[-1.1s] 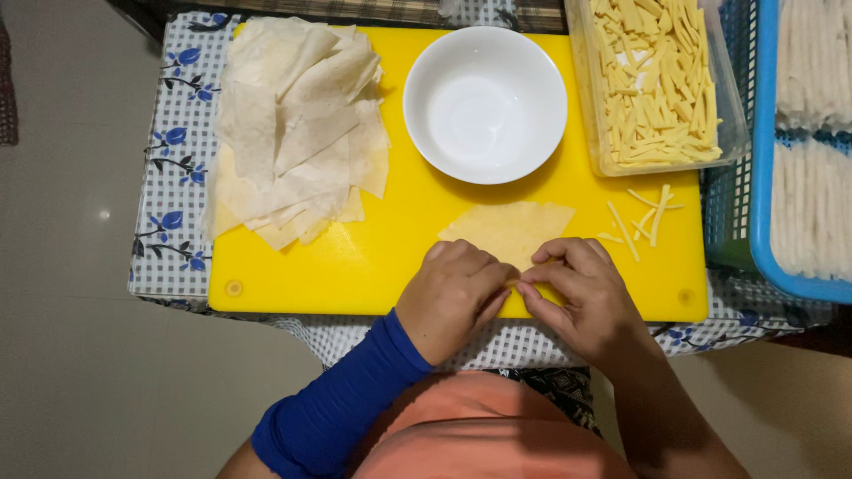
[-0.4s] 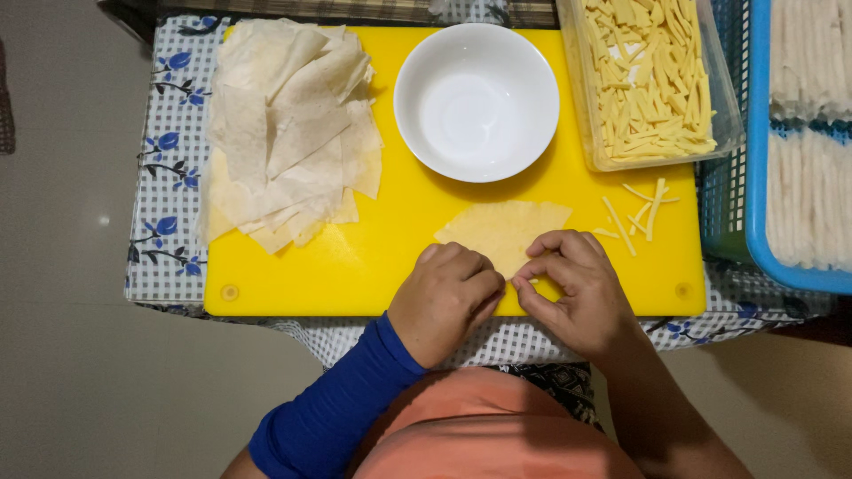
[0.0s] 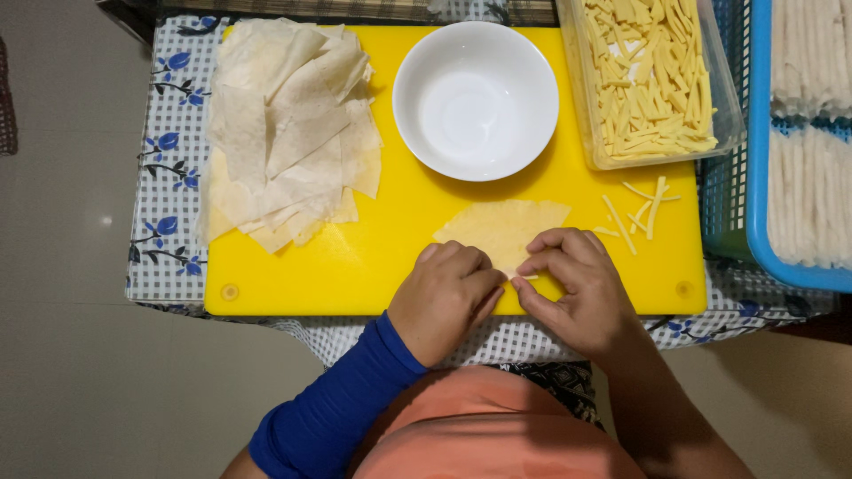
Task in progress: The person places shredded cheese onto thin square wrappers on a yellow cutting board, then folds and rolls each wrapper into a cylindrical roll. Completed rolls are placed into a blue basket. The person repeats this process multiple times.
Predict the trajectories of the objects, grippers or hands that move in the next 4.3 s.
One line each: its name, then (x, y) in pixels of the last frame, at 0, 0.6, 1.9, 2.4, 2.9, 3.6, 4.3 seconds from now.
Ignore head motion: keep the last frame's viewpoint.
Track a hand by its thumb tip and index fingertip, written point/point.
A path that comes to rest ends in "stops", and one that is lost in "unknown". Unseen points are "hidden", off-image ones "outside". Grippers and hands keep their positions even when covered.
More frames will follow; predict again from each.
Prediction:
thin wrapper with cheese filling: (502, 234) (463, 288) hidden hidden hidden (481, 213) (483, 205)
left hand: (499, 294)/(498, 284) (466, 342)/(457, 329) unknown
right hand: (519, 287)/(527, 271) (482, 347)/(487, 336) unknown

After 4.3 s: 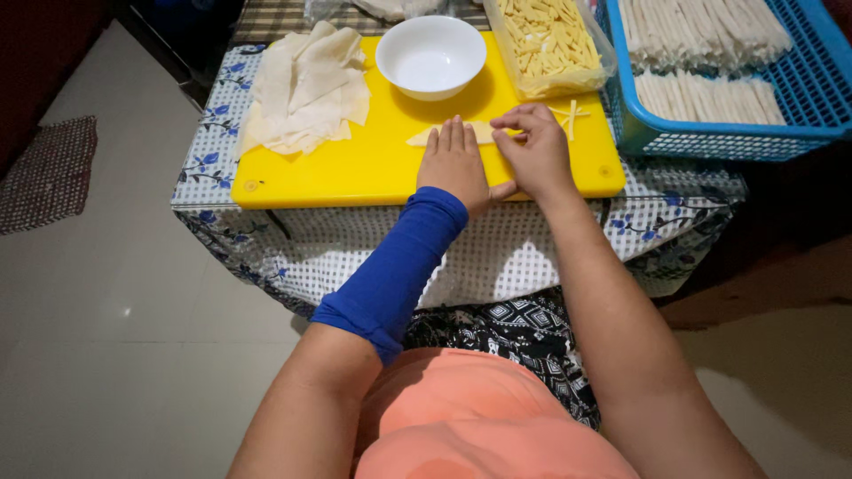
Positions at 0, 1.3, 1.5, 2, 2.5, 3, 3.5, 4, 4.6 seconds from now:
thin wrapper with cheese filling: (459, 134) (449, 141) (447, 141) (442, 138) (441, 140) (444, 136) (447, 138) (467, 132) (470, 127)
left hand: (515, 188)/(463, 122) (472, 206)/(453, 147) (471, 206)/(454, 145) (465, 194)/(449, 146) (462, 195)/(448, 149) (462, 188)/(449, 145) (467, 192)/(453, 141) (500, 191)/(483, 116) (485, 179)/(465, 90)
right hand: (497, 134)/(496, 125) (491, 97)/(489, 77) (441, 78)/(451, 57) (429, 82)/(428, 65) (458, 200)/(451, 141) (464, 197)/(453, 138) (472, 163)/(471, 114) (497, 125)/(503, 101) (481, 139)/(494, 110)

